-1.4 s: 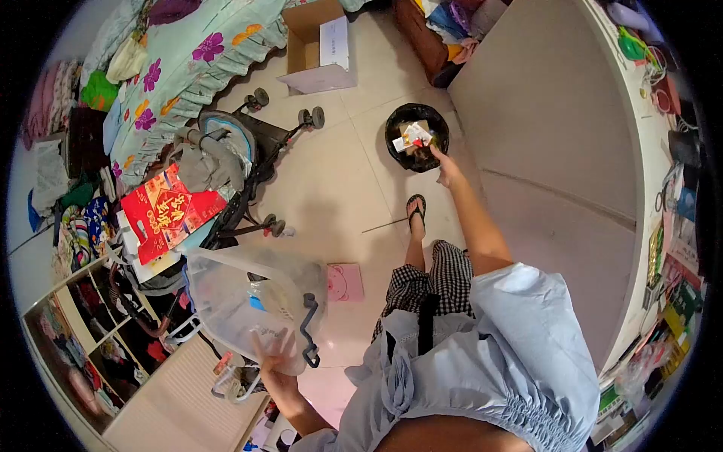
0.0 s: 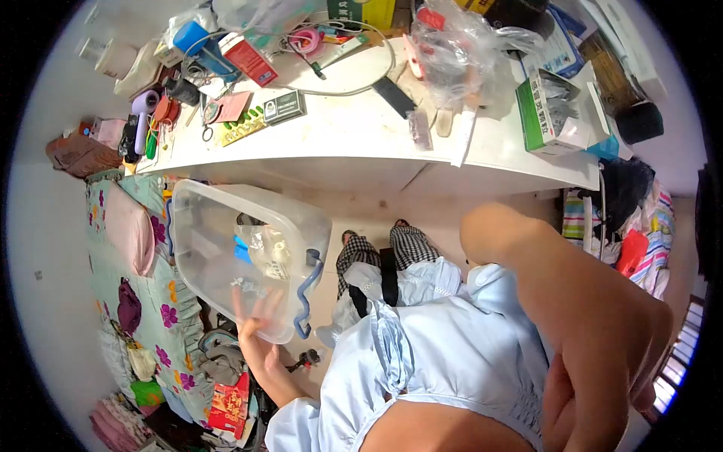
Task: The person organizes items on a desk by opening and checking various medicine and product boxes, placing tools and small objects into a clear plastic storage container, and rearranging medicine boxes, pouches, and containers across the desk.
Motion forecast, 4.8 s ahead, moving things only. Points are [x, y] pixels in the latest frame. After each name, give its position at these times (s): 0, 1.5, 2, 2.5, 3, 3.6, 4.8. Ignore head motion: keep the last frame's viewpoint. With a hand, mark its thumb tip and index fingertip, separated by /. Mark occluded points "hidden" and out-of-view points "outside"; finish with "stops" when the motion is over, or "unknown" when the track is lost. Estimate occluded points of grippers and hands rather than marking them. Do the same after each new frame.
clear plastic storage container with blue handles: [249, 258] [270, 153] [270, 149] [262, 149] [270, 150] [270, 147] [271, 142]
small purple packet: [420, 130] [427, 110] [413, 100] hidden hidden hidden hidden
clear plastic bag with red print: [454, 51] [454, 51] [454, 51] [454, 51] [457, 36] [508, 10] [209, 143]
left hand: [261, 319]/[238, 284] [250, 240]/[225, 185] [251, 237]/[226, 184] [252, 237]/[226, 183] [250, 237]/[223, 186] [250, 231]/[225, 187] [253, 223]/[245, 185]
right hand: [623, 436]/[585, 400] [436, 121]/[434, 120] [430, 144]/[408, 128] [336, 192]/[317, 166] [459, 41]/[497, 3] [540, 8]/outside [228, 126]/[188, 98]

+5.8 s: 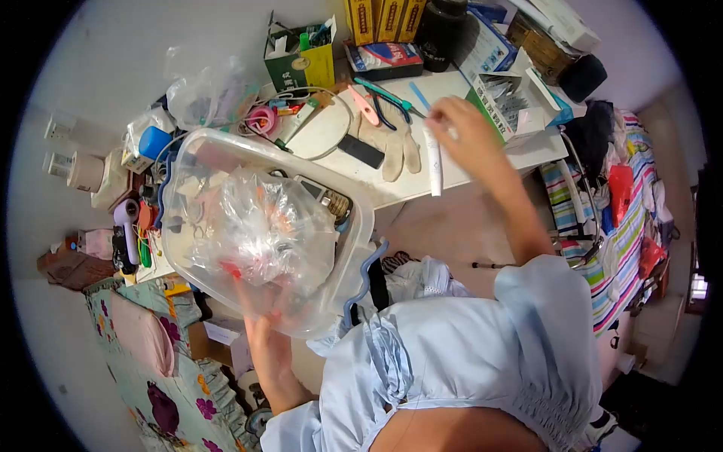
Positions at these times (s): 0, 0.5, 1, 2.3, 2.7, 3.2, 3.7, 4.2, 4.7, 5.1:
clear plastic storage container with blue handles: [268, 232] [269, 234] [268, 235] [267, 234] [252, 241] [211, 364] [213, 364] [206, 325] [220, 314] [275, 244]
white cream tube: [434, 160] [433, 165] [397, 172] [348, 141] [348, 106] [216, 220] [166, 247] [176, 242] stops
flat black rectangular device: [360, 150] [360, 150] [360, 150] [360, 150] [360, 150] [360, 150] [360, 150] [360, 150] [358, 153] [385, 126]
left hand: [273, 305]/[240, 262] [272, 312]/[244, 272] [276, 315]/[240, 275] [278, 314]/[244, 268] [265, 330]/[227, 277] [247, 411]/[219, 390] [239, 404]/[221, 383] [225, 377]/[210, 348] [236, 380]/[222, 342] [277, 340]/[243, 290]
right hand: [425, 125]/[434, 117] [430, 170]/[447, 167] [415, 205]/[438, 170] [388, 266]/[397, 102] [394, 174]/[404, 82] [235, 223]/[231, 207] [182, 243]/[176, 236] [347, 200]/[339, 185] [365, 161]/[364, 140] [397, 131]/[389, 134]

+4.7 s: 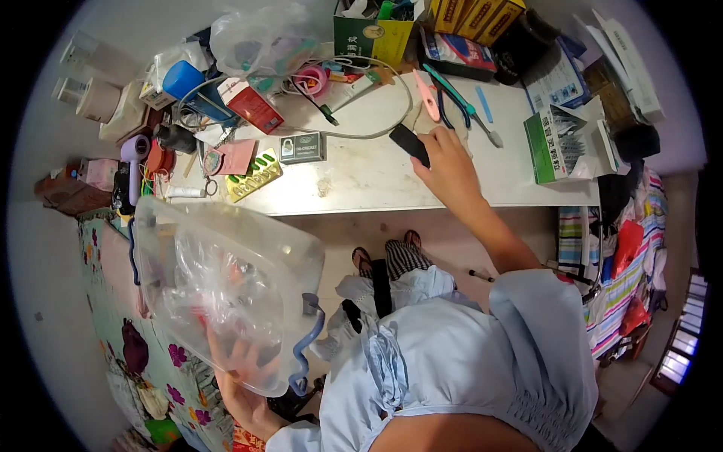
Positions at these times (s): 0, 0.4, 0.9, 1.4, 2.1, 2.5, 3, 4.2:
clear plastic storage container with blue handles: [228, 294] [315, 235] [433, 169] [428, 136] [419, 128] [469, 159] stops
flat black rectangular device: [410, 145] [458, 130] [622, 170] [578, 238] [540, 175] [493, 236] [494, 244] [519, 159]
left hand: [237, 368]/[223, 320] [300, 346]/[262, 275] [384, 270]/[345, 182] [380, 217]/[355, 153] [383, 188]/[358, 154] [464, 250]/[452, 182] [463, 235]/[457, 223] [413, 145]/[410, 124]
right hand: [417, 156]/[422, 135] [468, 140]/[456, 139] [607, 195]/[598, 160] [576, 213]/[601, 216] [544, 201]/[551, 163] [503, 233]/[501, 203] [502, 246]/[496, 219] [513, 93]/[523, 68]

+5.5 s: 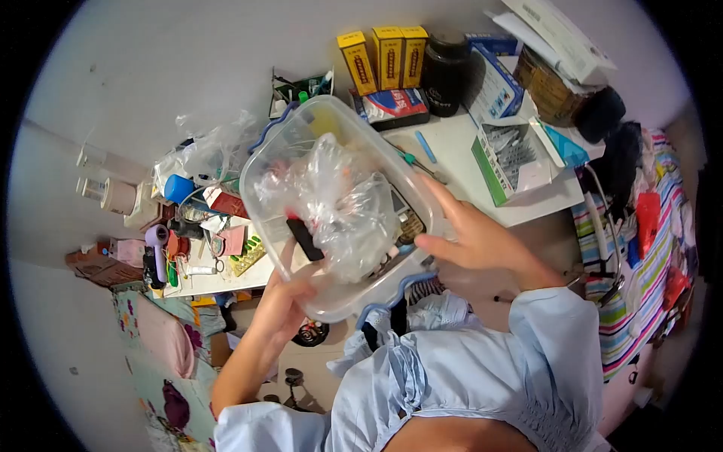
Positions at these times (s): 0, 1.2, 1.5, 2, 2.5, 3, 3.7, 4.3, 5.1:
clear plastic storage container with blue handles: [341, 209] [320, 274] [333, 257] [331, 257] [324, 257] [330, 256] stops
teal and gray toothbrush: [413, 163] [424, 152] [438, 167] [335, 243] [338, 270] stops
small light blue stick: [426, 147] [426, 147] [426, 147] [426, 147] [421, 141] [412, 151] [368, 250] stops
cutting pliers with dark blue handles: hidden [386, 161] [386, 161] [386, 161] [386, 161] [386, 161] [381, 155] [400, 138] [379, 165]
left hand: [313, 289]/[297, 236] [293, 365]/[278, 304] [302, 342]/[286, 285] [308, 342]/[287, 283] [307, 345]/[283, 286] [314, 345]/[284, 286] [314, 347]/[286, 289] stops
right hand: [420, 238]/[419, 174] [440, 186]/[436, 191] [461, 222]/[449, 231] [359, 275]/[372, 266] [424, 143]/[431, 142] [411, 154]/[407, 160] [382, 156]/[395, 144] [409, 152]/[406, 137] [383, 174]/[391, 158]

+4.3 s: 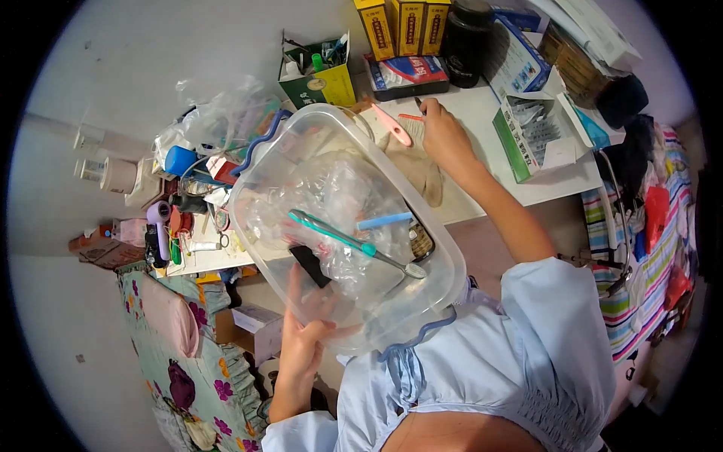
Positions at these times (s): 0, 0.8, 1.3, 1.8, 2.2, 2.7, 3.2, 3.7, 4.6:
clear plastic storage container with blue handles: [345, 229] [345, 233] [347, 234] [347, 231] [349, 233] [345, 236] [342, 236] [315, 255] [303, 247]
cutting pliers with dark blue handles: [420, 105] [399, 131] [394, 129] [476, 135] [425, 212] [370, 201] [342, 211] [327, 216] [327, 216]
pink toothbrush: [391, 125] [391, 125] [385, 117] [442, 99] [352, 188] [327, 212] stops
white work glove with orange cuff: [416, 162] [416, 162] [416, 162] [416, 162] [416, 162] [416, 162] [416, 162] [416, 162] [450, 117]
left hand: [328, 329]/[298, 264] [333, 328]/[299, 266] [331, 329]/[297, 265] [331, 330]/[302, 263] [325, 327]/[298, 262] [323, 323]/[301, 260] [323, 322]/[298, 260] [285, 350]/[272, 286] [285, 344]/[263, 282]
right hand: [429, 121]/[426, 104] [402, 142]/[410, 125] [401, 141]/[409, 126] [455, 144]/[454, 135] [403, 250]/[408, 232] [361, 219]/[378, 194] [363, 217]/[355, 198] [444, 114]/[443, 107] [480, 101]/[479, 88]

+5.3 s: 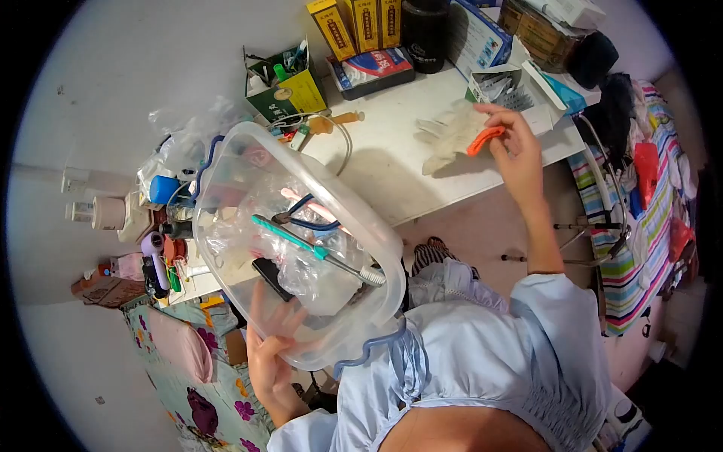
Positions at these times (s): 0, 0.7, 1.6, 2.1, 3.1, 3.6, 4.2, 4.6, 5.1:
clear plastic storage container with blue handles: [298, 246] [307, 244] [300, 248] [307, 252] [438, 193] [451, 136] [448, 130] [452, 134] [472, 135]
white work glove with orange cuff: [454, 136] [454, 130] [563, 237] hidden hidden hidden hidden hidden hidden
green and yellow cardboard box of small items: [284, 85] [284, 85] [284, 85] [284, 85] [284, 85] [284, 85] [285, 85] [283, 85] [261, 105]
left hand: [286, 343]/[262, 282] [298, 338]/[266, 279] [300, 335]/[275, 278] [296, 335]/[270, 280] [391, 268]/[383, 192] [375, 208]/[374, 170] [251, 85]/[254, 90] [244, 95]/[249, 97] [202, 124]/[204, 130]
right hand: [491, 139]/[489, 123] [470, 116]/[469, 101] [595, 242]/[597, 230] [510, 320]/[514, 316] [517, 271]/[544, 196] [554, 196]/[543, 157] [530, 187]/[524, 154] [533, 195]/[528, 156] [531, 196]/[536, 156]

